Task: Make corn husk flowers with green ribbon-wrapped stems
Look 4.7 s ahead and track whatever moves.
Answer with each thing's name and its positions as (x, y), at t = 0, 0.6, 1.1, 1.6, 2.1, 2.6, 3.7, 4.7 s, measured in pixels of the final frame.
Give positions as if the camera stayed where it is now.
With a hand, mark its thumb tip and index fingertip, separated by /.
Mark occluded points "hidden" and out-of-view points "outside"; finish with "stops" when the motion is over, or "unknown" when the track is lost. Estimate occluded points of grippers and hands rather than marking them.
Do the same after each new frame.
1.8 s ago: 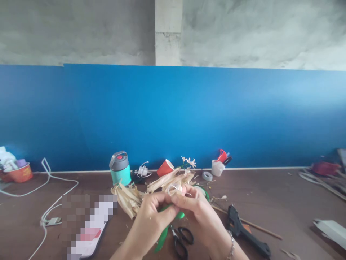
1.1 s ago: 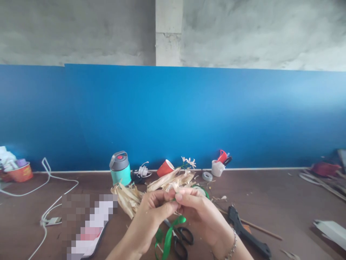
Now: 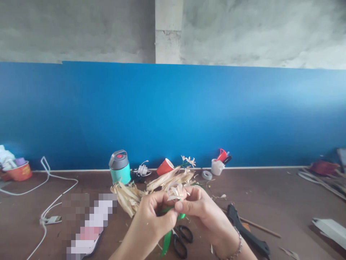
corn husk flower on a wire stem: (176, 194) (176, 190) (172, 191) (171, 190) (172, 188) (171, 187) (171, 186) (167, 185)
green ribbon strip: (168, 233) (170, 228) (179, 229) (186, 234) (186, 234) (177, 228) (183, 231) (187, 234)
left hand: (181, 210)/(175, 216) (175, 197)/(173, 210) (173, 194)/(174, 198) (174, 195)/(170, 205) (172, 194)/(172, 192) (171, 196)/(171, 187) (174, 194)/(174, 198) (172, 192)/(173, 193)
right hand: (176, 206)/(180, 205) (175, 198)/(174, 190) (174, 196)/(179, 173) (168, 202)/(174, 191) (173, 196)/(175, 207) (173, 190)/(172, 197) (174, 189)/(175, 194) (172, 186)/(175, 202)

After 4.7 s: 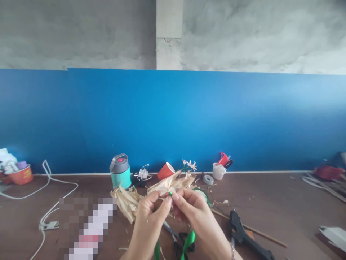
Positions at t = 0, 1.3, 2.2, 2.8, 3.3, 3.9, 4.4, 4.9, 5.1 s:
green ribbon strip: (189, 240) (185, 243) (184, 238) (179, 254) (181, 251) (185, 239) (182, 248) (180, 255) (180, 255)
left hand: (173, 197)/(174, 197) (169, 194)/(170, 207) (172, 198)/(171, 203) (171, 196)/(167, 203) (173, 197)/(171, 210) (173, 198)/(170, 204) (173, 199)/(169, 208) (171, 197)/(170, 199) (172, 198)/(174, 196)
right hand: (173, 191)/(176, 207) (172, 194)/(171, 208) (174, 196)/(177, 207) (176, 204)/(171, 212) (176, 202)/(177, 214) (176, 198)/(179, 210) (179, 204)/(177, 209) (178, 202)/(175, 211) (178, 203)/(173, 211)

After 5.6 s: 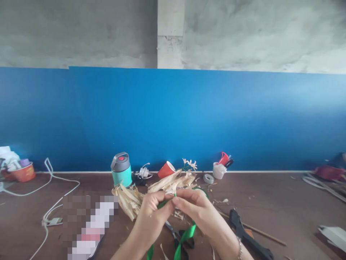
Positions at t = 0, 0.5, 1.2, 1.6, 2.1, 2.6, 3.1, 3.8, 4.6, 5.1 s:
left hand: (178, 199)/(179, 206) (175, 201)/(179, 211) (171, 201)/(170, 211) (174, 200)/(172, 216) (168, 200)/(167, 217) (171, 198)/(173, 207) (170, 203)/(171, 205) (179, 202)/(178, 205) (178, 208)/(177, 215) (176, 210)/(175, 219)
right hand: (173, 196)/(167, 200) (174, 195)/(177, 202) (173, 193)/(177, 205) (173, 197)/(181, 205) (175, 202)/(183, 212) (172, 194)/(179, 203) (174, 198)/(180, 210) (174, 196)/(176, 201) (176, 203)/(178, 206) (174, 203)/(177, 207)

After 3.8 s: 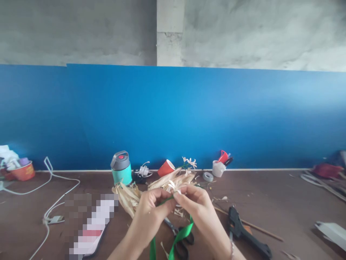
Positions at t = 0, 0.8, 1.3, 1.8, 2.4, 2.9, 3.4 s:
left hand: (179, 200)/(178, 203) (177, 206)/(177, 213) (176, 208)/(175, 217) (175, 210)/(171, 211) (176, 204)/(174, 209) (175, 205)/(170, 209) (177, 204)/(170, 204)
right hand: (174, 194)/(175, 199) (175, 201)/(178, 204) (174, 201)/(177, 205) (179, 202)/(177, 207) (175, 196)/(175, 196) (176, 196)/(178, 198) (176, 196)/(172, 201)

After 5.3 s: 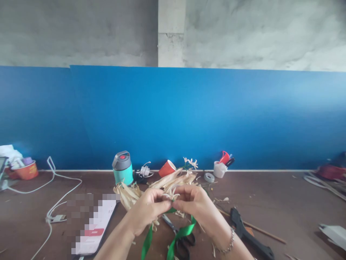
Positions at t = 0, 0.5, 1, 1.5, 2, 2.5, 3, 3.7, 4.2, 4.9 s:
corn husk flower on a wire stem: (171, 195) (172, 190) (172, 191) (175, 186) (177, 189) (173, 189) (174, 189) (173, 190) (176, 191) (176, 192)
left hand: (172, 203)/(171, 204) (174, 199)/(173, 198) (180, 196)/(173, 204) (180, 194)/(180, 200) (178, 195)/(178, 203) (177, 198)/(173, 204) (177, 203)/(174, 205) (176, 204)/(170, 205) (178, 206)/(171, 208) (178, 205)/(173, 208)
right hand: (170, 205)/(172, 196) (173, 192)/(176, 179) (176, 190)/(181, 178) (177, 187)/(181, 179) (178, 192)/(180, 198) (175, 192)/(178, 200) (174, 195)/(180, 199) (177, 196)/(172, 201) (179, 198)/(180, 204) (176, 199)/(179, 201)

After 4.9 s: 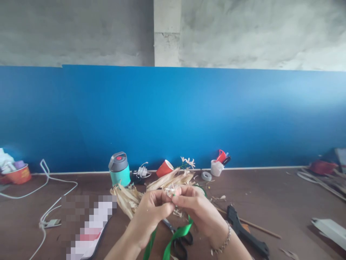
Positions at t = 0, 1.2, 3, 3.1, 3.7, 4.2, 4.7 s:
corn husk flower on a wire stem: (172, 192) (171, 191) (175, 194) (174, 193) (171, 200) (169, 219) (165, 218)
green ribbon strip: (181, 232) (180, 233) (178, 234) (178, 233) (175, 243) outside outside
left hand: (175, 205)/(170, 209) (174, 206)/(170, 209) (179, 215)/(172, 208) (178, 214)/(170, 207) (172, 218)/(165, 217) (169, 231)/(163, 237) (171, 231)/(165, 235)

